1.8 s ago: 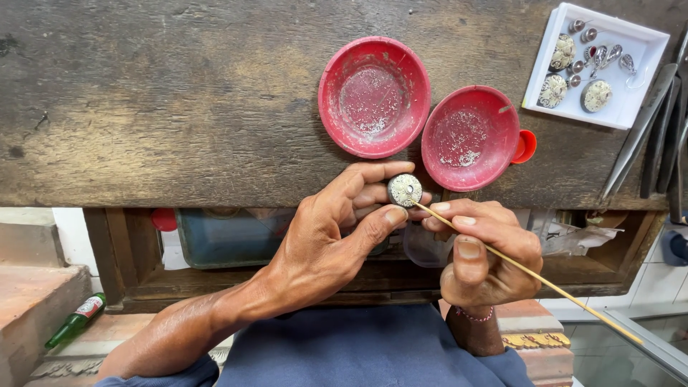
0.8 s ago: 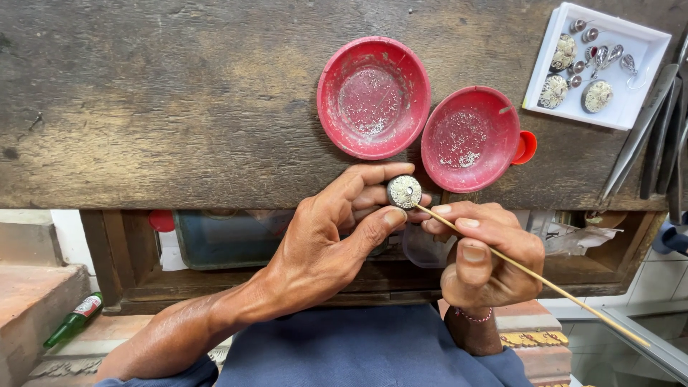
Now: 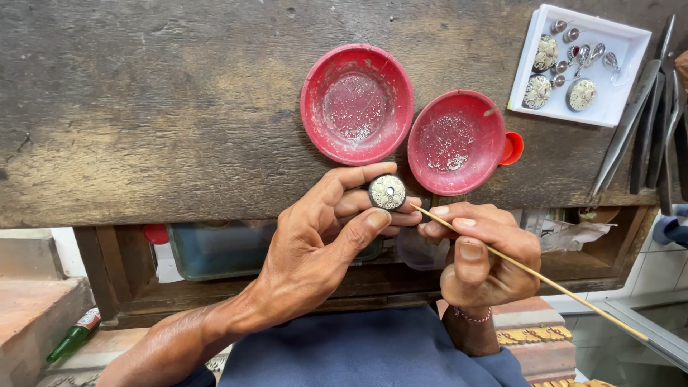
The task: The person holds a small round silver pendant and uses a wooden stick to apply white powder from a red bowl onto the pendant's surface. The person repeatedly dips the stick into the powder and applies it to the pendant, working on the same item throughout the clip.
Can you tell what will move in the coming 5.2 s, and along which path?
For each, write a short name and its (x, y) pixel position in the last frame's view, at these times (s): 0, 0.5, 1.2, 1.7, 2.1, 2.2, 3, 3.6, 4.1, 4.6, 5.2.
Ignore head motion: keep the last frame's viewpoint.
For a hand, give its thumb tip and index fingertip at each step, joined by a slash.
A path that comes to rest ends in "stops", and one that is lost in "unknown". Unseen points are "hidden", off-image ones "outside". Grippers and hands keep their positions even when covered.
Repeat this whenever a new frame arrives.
thin wooden stick: (530, 272) (542, 269) (546, 266) (545, 266) (546, 268) (546, 269) (545, 268) (545, 268) (537, 267) (532, 265) (530, 264)

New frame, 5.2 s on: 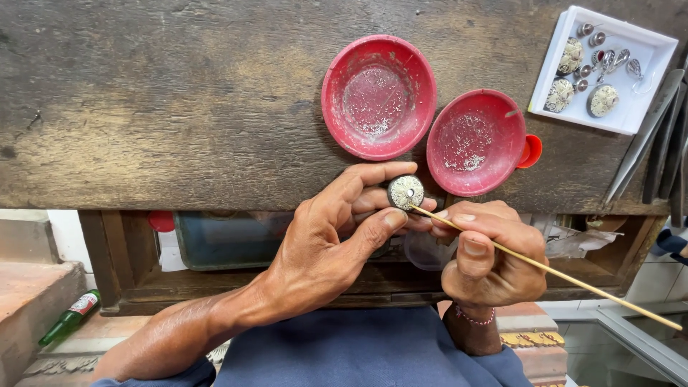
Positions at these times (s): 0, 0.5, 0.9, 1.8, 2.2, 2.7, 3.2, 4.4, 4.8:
thin wooden stick: (546, 268) (547, 269) (550, 263) (548, 256) (549, 258) (547, 260) (624, 271) (627, 244) (611, 266)
right hand: (476, 232)/(469, 222) (477, 234)/(467, 222) (479, 230)/(469, 222) (483, 236)/(472, 224) (487, 237)/(475, 225) (483, 236)/(472, 224) (576, 231)/(567, 219) (575, 184)/(566, 179) (596, 242)/(583, 227)

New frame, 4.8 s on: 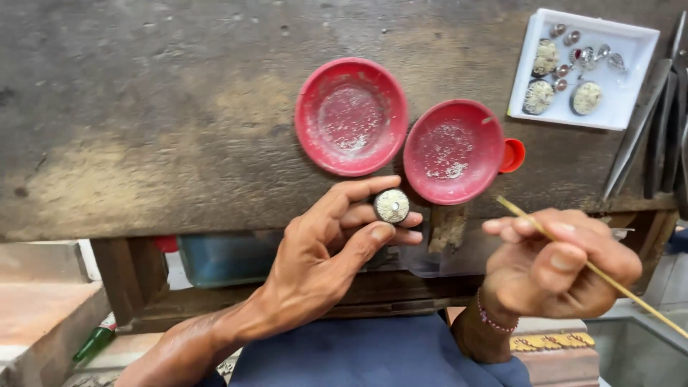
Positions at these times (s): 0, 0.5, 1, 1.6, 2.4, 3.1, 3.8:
thin wooden stick: (598, 272) (539, 280) (534, 283) (535, 281) (533, 282) (532, 283) (552, 280)
right hand: (578, 249)/(570, 232) (471, 247)/(466, 232) (466, 246)/(455, 235) (464, 248)/(454, 233) (464, 249)/(455, 236) (462, 248)/(457, 237) (484, 243)/(477, 234)

